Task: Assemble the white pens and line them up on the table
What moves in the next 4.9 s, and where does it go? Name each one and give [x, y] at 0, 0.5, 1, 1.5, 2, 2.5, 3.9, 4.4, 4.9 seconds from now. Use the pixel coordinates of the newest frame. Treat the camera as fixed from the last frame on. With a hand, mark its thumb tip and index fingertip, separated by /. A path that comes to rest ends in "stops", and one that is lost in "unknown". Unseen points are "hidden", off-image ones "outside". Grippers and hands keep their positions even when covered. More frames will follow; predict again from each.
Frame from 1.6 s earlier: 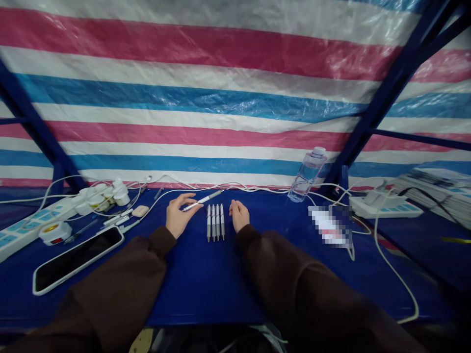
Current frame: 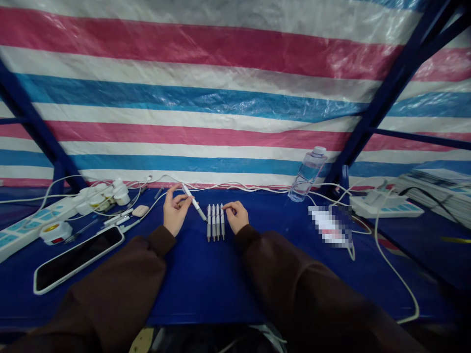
white pen with gray grip: [195, 203] [196, 205] [195, 204] [196, 206] [196, 208] [200, 220] stops
left hand: [193, 198]/[182, 185] [194, 198]/[185, 187] [192, 197]/[183, 184] [193, 198]/[185, 186] [195, 199]/[187, 186] [202, 210]/[199, 203] [201, 207]/[203, 206] [225, 241]/[230, 228] [224, 238]/[229, 228]

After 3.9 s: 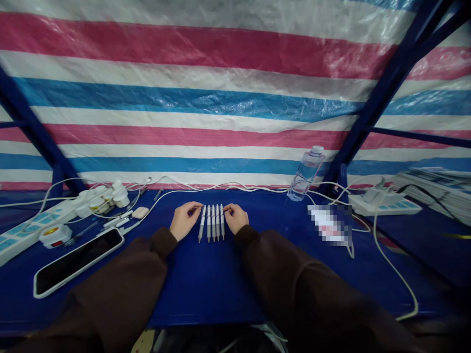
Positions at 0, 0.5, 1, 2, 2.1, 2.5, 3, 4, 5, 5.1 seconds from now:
white pen with gray grip: [222, 223] [222, 221] [220, 221] [225, 222] [226, 221] [220, 207] [215, 212] [210, 210] stops
left hand: [200, 208]/[203, 207] [225, 242]/[230, 228] [224, 239]/[228, 228] [214, 234]/[218, 230] [214, 234]/[219, 227] [214, 225]/[218, 215] [211, 215]/[213, 210] [206, 211]/[207, 212] stops
right hand: [228, 213]/[223, 212] [228, 213]/[223, 211] [225, 214]/[224, 212] [222, 218]/[226, 218] [223, 217]/[227, 216] [223, 210]/[223, 210] [215, 214]/[212, 211] [224, 212]/[216, 208] [219, 211]/[215, 209] [219, 212]/[215, 210]

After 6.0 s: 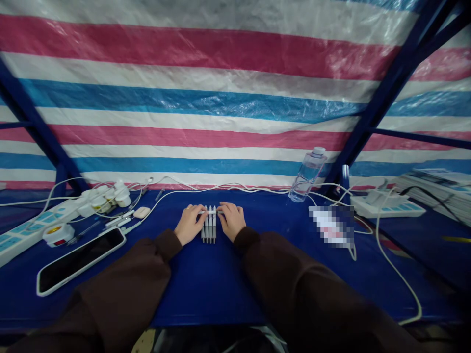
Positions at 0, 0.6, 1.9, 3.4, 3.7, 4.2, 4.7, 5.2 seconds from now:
white pen with gray grip: [211, 212] [211, 212] [210, 213] [195, 206] stops
left hand: [208, 213]/[208, 215] [208, 212]/[209, 215] [208, 214]/[208, 216] [196, 205]/[196, 205] [196, 204]/[197, 205] [196, 203]/[197, 207] [200, 206]/[197, 205] [200, 205]/[198, 205]
right hand: [220, 214]/[216, 211] [219, 215]/[217, 211] [221, 214]/[216, 214] [227, 208]/[228, 199] stops

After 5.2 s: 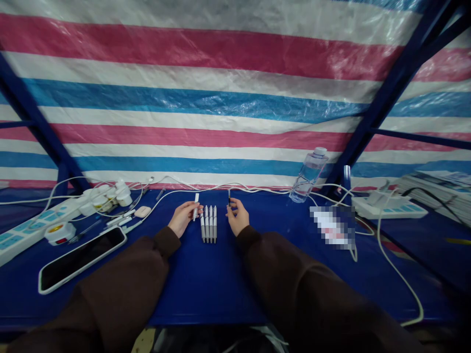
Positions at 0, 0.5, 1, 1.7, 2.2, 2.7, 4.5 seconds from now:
white pen with gray grip: [196, 207] [200, 204] [203, 207] [210, 213] [211, 213] stops
left hand: [200, 204]/[199, 204] [204, 208]/[200, 207] [200, 211]/[200, 210] [203, 215]/[207, 215] [203, 215]/[207, 214] [204, 215]/[207, 215] [202, 211]/[203, 211]
right hand: [228, 207]/[228, 200] [226, 209]/[224, 203] [226, 211]/[219, 207] [221, 214]/[214, 213] [219, 215]/[215, 213] [218, 216]/[215, 214] unknown

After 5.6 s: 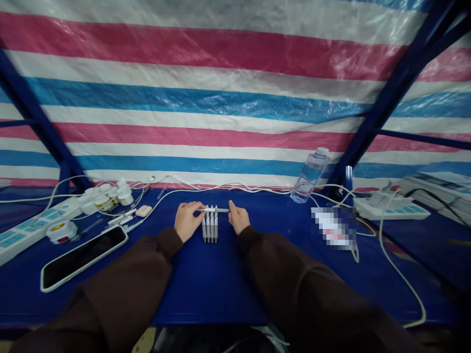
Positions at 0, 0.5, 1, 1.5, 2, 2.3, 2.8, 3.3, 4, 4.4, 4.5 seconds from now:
white pen with gray grip: [213, 210] [212, 209] [212, 209] [210, 204] [199, 215] [201, 216] [200, 213] [202, 213] [206, 210] [210, 215] [210, 215]
left hand: [204, 211]/[206, 210] [204, 210]/[206, 210] [207, 211]/[208, 209] [204, 203]/[196, 191] [192, 196]/[186, 192] [194, 196]/[189, 194] [194, 196]/[189, 192] [195, 197]/[190, 195] [200, 199]/[193, 196] [208, 204]/[201, 199] [208, 204]/[203, 199]

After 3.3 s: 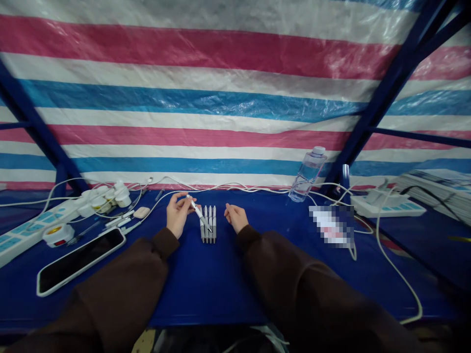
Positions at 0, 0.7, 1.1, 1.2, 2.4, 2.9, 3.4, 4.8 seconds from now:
white pen with gray grip: [202, 226] [202, 226] [202, 226] [202, 226] [187, 239] hidden hidden hidden
white pen with gray grip: [210, 225] [210, 225] [210, 225] [210, 225] hidden [190, 243] stops
white pen with gray grip: [214, 225] [214, 225] [214, 225] [214, 225] [200, 221] [198, 220] hidden [206, 216]
white pen with gray grip: [199, 214] [204, 210] [207, 216] [208, 216] [220, 223] [220, 223] [221, 226] [222, 228]
left hand: [193, 198]/[188, 195] [197, 199]/[190, 196] [206, 204]/[199, 200] [206, 205]/[201, 200] [208, 221]/[206, 219] [203, 218]/[203, 216] [202, 218]/[205, 211] [212, 217]/[214, 217]
right hand: [226, 203]/[226, 216] [215, 214]/[219, 221] [211, 228]/[220, 234] [211, 227]/[221, 235] [218, 225]/[224, 231] [218, 223]/[223, 231] [219, 226]/[225, 235] [229, 212]/[221, 202]

